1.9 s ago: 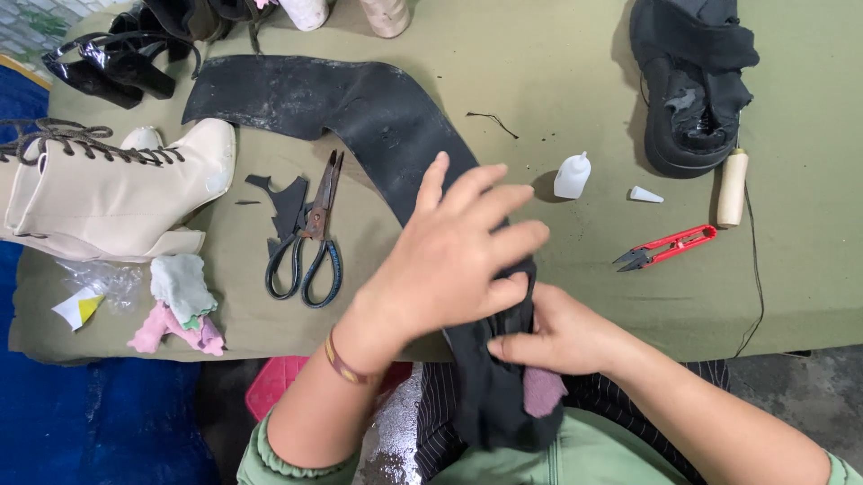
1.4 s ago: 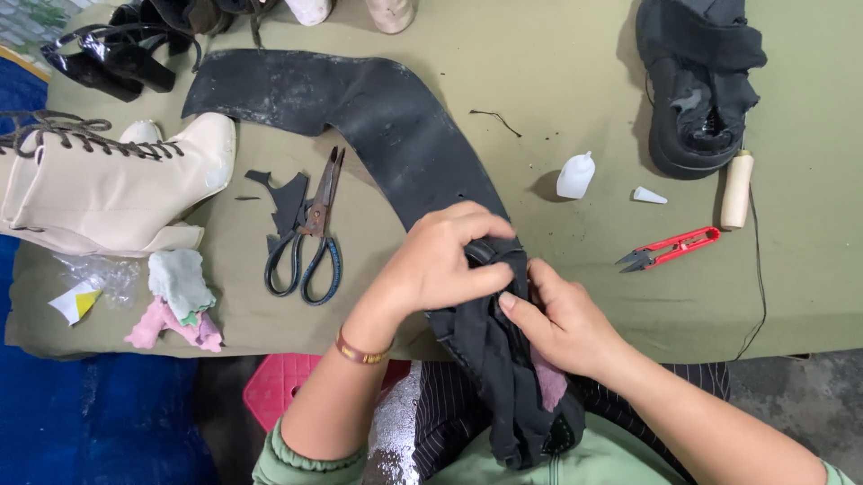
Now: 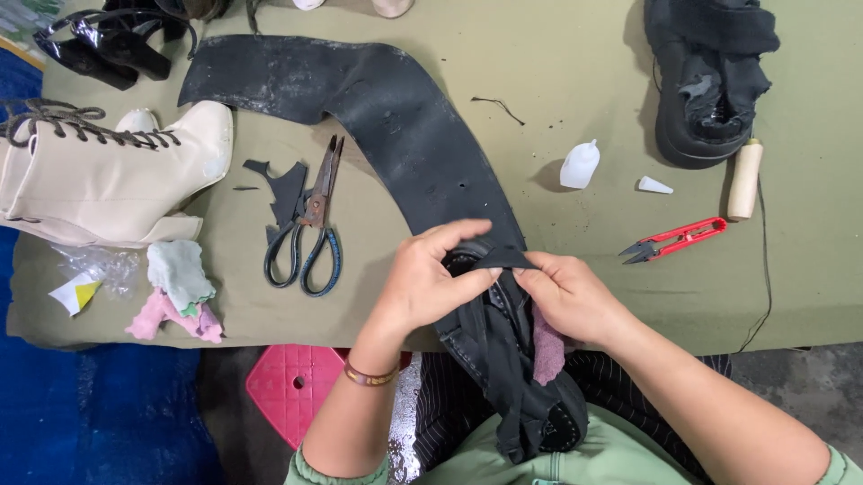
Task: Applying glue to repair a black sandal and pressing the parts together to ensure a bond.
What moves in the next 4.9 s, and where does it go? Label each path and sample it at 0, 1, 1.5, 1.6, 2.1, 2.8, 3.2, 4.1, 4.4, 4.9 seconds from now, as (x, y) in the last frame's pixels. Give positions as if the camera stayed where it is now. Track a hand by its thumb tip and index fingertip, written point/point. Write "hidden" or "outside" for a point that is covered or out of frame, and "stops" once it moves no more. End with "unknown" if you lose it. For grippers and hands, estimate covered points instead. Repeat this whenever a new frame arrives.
black sandal: (510, 348) (501, 281) (495, 274) (498, 276) (509, 277) (508, 261) (505, 273) (506, 289) (506, 293) (511, 305)
purple and grey cloth: (547, 350) (599, 275) (645, 230) stops
left hand: (490, 274)/(490, 224) (485, 202)/(473, 156) (471, 190)/(466, 148) (475, 191)/(468, 149) (469, 211)/(468, 156) (452, 222)/(423, 194) (445, 248)/(421, 208) (441, 280)/(421, 232) (443, 291)/(413, 245) (452, 326)/(418, 261)
right hand: (520, 269)/(510, 283) (612, 202)/(604, 200) (652, 186)/(656, 180) (649, 184)/(650, 179) (494, 277)/(534, 230) (501, 301)/(481, 289) (495, 314)/(475, 302) (494, 335)/(488, 328) (501, 340)/(494, 331) (511, 352)/(508, 348)

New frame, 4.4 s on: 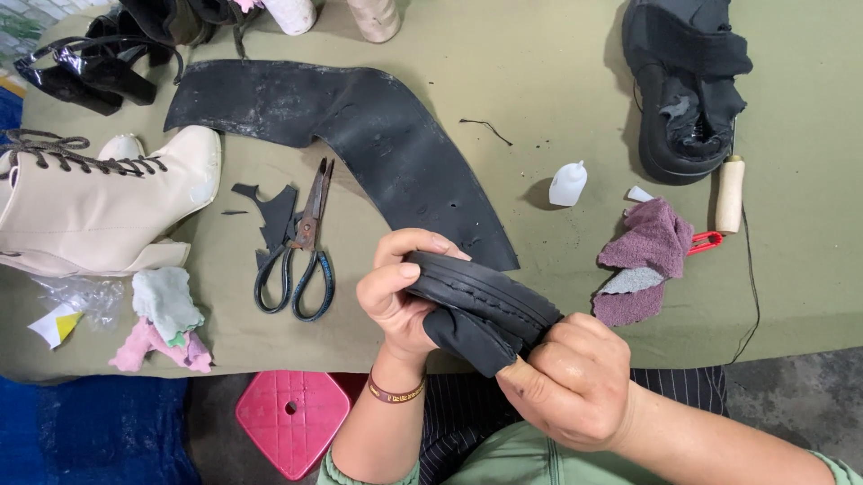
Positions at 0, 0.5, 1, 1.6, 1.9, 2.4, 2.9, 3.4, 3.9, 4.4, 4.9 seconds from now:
black sandal: (510, 318) (515, 330) (516, 331) (495, 294) (498, 293) (504, 303) (515, 310) (520, 313) stops
small white glue bottle: (568, 185) (568, 185) (568, 185) (568, 185) (568, 185) (568, 185) (568, 185) (568, 185) (568, 185) (563, 202) (565, 257)
left hand: (447, 319)/(415, 274) (457, 355)/(420, 290) (459, 356)/(422, 290) (448, 292)/(427, 238) (460, 244)/(425, 208) (485, 253)/(459, 201) (500, 239)/(492, 214) (495, 236)/(485, 218) (496, 237)/(486, 221) (494, 233)/(487, 221) (497, 223)/(501, 224)
right hand: (505, 365)/(498, 356) (516, 377)/(513, 373) (516, 376)/(509, 370) (511, 327)/(515, 315) (518, 273)/(521, 272) (513, 252)/(516, 236) (509, 248)/(519, 229) (563, 215)/(613, 172) (554, 207)/(587, 161) (548, 222)/(568, 189) (579, 277)/(573, 246)

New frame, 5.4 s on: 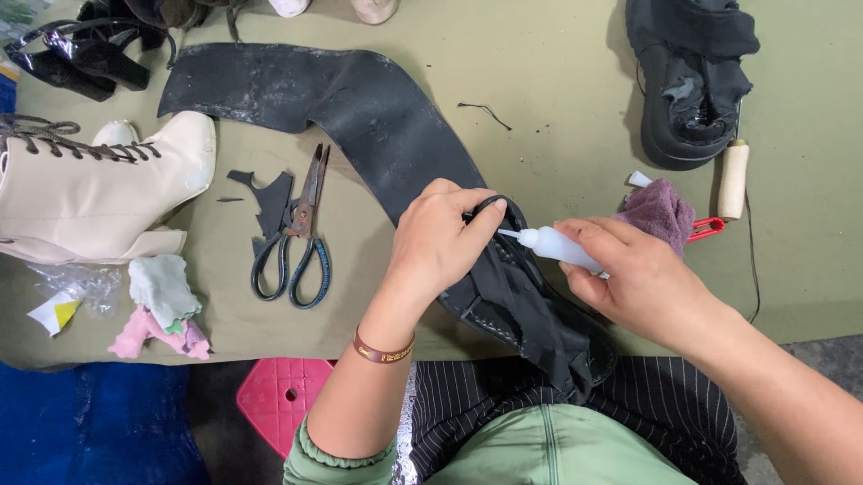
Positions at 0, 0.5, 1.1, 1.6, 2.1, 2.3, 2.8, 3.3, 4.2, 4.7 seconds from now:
black sandal: (523, 299) (525, 302) (524, 298) (513, 295) (517, 295) (523, 297) (530, 289) (538, 287) stops
small white glue bottle: (560, 247) (563, 247) (581, 208) (560, 121) stops
purple and grey cloth: (657, 216) (657, 216) (657, 216) (657, 216) (626, 256) (637, 258) (644, 249) (642, 243) (701, 247) (657, 225)
left hand: (497, 204)/(506, 206) (500, 205)/(506, 207) (495, 200)/(502, 192) (496, 203)/(503, 192) (505, 205)/(506, 198) (517, 212)/(515, 200) (533, 208)/(527, 189) (549, 202)/(542, 185) (558, 200)/(537, 182) (556, 198)/(536, 184)
right hand: (577, 266)/(561, 229) (580, 269)/(564, 224) (582, 233)/(589, 190) (561, 139)/(575, 117) (618, 227)/(641, 178) (640, 218)/(644, 189) (633, 225)/(635, 219) (606, 240)/(613, 219) (628, 245)/(637, 239) (560, 238)/(552, 220)

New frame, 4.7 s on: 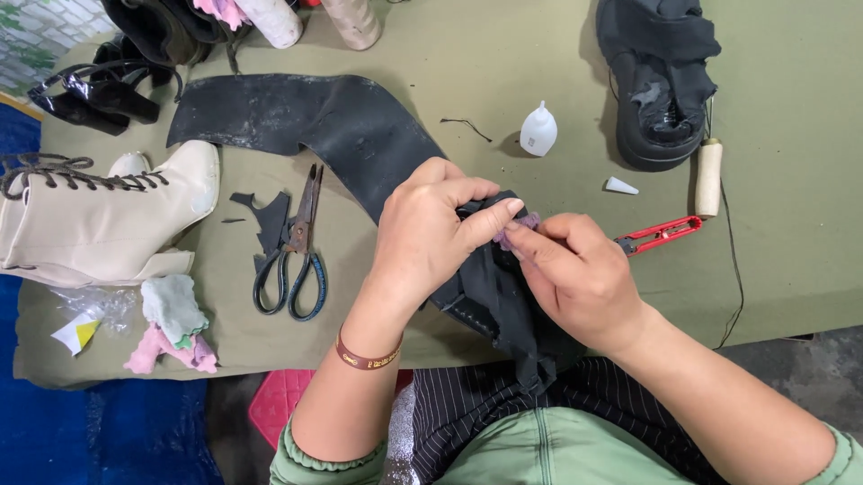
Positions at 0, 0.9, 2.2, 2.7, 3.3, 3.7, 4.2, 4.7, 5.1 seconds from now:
black sandal: (504, 294) (505, 294) (497, 291) (495, 285) (500, 274) (492, 292) (485, 286) (489, 257) (509, 232)
purple and grey cloth: (519, 229) (563, 246) (515, 248) (541, 247) (533, 259) (495, 250) (538, 245) hidden hidden
left hand: (513, 205)/(498, 193) (510, 202)/(496, 191) (507, 208)/(495, 194) (506, 205)/(495, 192) (505, 282)/(413, 204) (471, 253)/(427, 212) (458, 252)/(417, 208) (441, 212)/(409, 166) (436, 267)/(427, 273)
right hand: (524, 243)/(512, 227) (555, 248)/(544, 234) (511, 260)/(503, 249) (512, 250)/(514, 232) (529, 216)/(528, 225) (502, 250)/(497, 245) (568, 216)/(565, 227) (501, 280)/(491, 247) (510, 266)/(520, 215)

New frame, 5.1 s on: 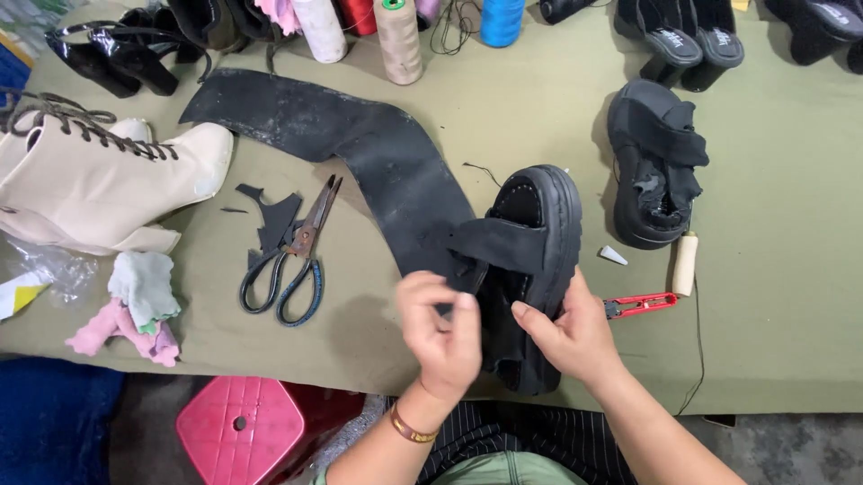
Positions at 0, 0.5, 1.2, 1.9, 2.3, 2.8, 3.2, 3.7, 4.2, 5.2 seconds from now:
black sandal: (526, 276) (523, 290) (521, 289) (500, 289) (504, 286) (499, 281) (508, 280) (532, 261) (493, 237) (490, 231)
left hand: (469, 294)/(458, 298) (518, 274)/(497, 244) (506, 268)/(499, 259) (493, 223)/(488, 218) (488, 222)/(491, 219) (484, 218)/(489, 219) (484, 258)/(475, 228) (480, 351)/(460, 282) (444, 178)/(449, 137) (535, 290)/(497, 249)
right hand: (522, 308)/(538, 262) (503, 324)/(539, 262) (506, 325)/(530, 270) (534, 260)/(545, 283) (510, 223)/(507, 212) (506, 226)/(506, 209) (524, 237)/(528, 219) (585, 263)/(575, 228) (563, 288)/(570, 250) (540, 315)/(590, 285)

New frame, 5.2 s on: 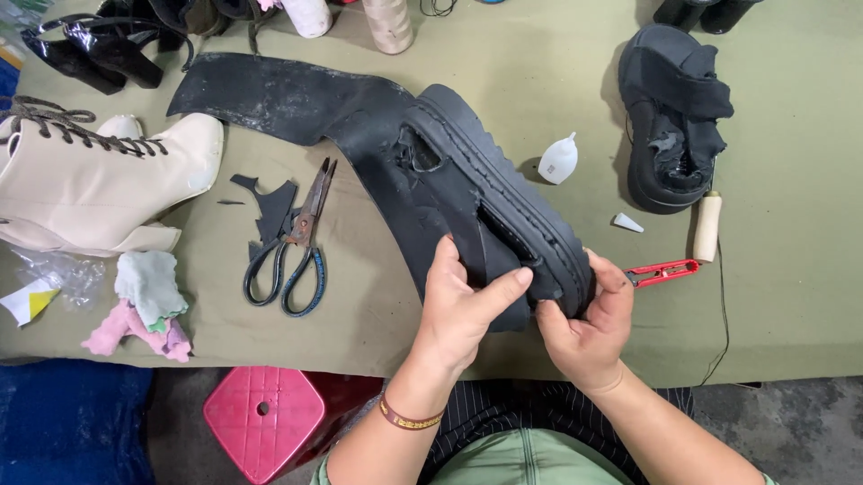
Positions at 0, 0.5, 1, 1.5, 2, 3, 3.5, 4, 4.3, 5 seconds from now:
black sandal: (488, 209) (488, 207) (489, 203) (465, 195) (470, 218) (471, 219) (463, 218) (461, 236) (454, 243) (447, 248)
left hand: (537, 271)/(496, 229) (541, 291)/(531, 264) (521, 283)/(512, 265) (527, 289)/(523, 273) (474, 262)/(469, 248) (488, 252)/(420, 214) (474, 247)/(449, 242) (479, 266)/(451, 236) (458, 254)/(443, 251) (461, 254)/(434, 230)
right hand: (547, 294)/(599, 260) (544, 294)/(594, 264) (549, 300)/(602, 269) (541, 295)/(597, 248) (512, 250)/(513, 240) (541, 231)/(534, 236) (548, 236)/(541, 223) (539, 237)/(535, 215) (517, 257)/(515, 236) (523, 250)/(518, 238)

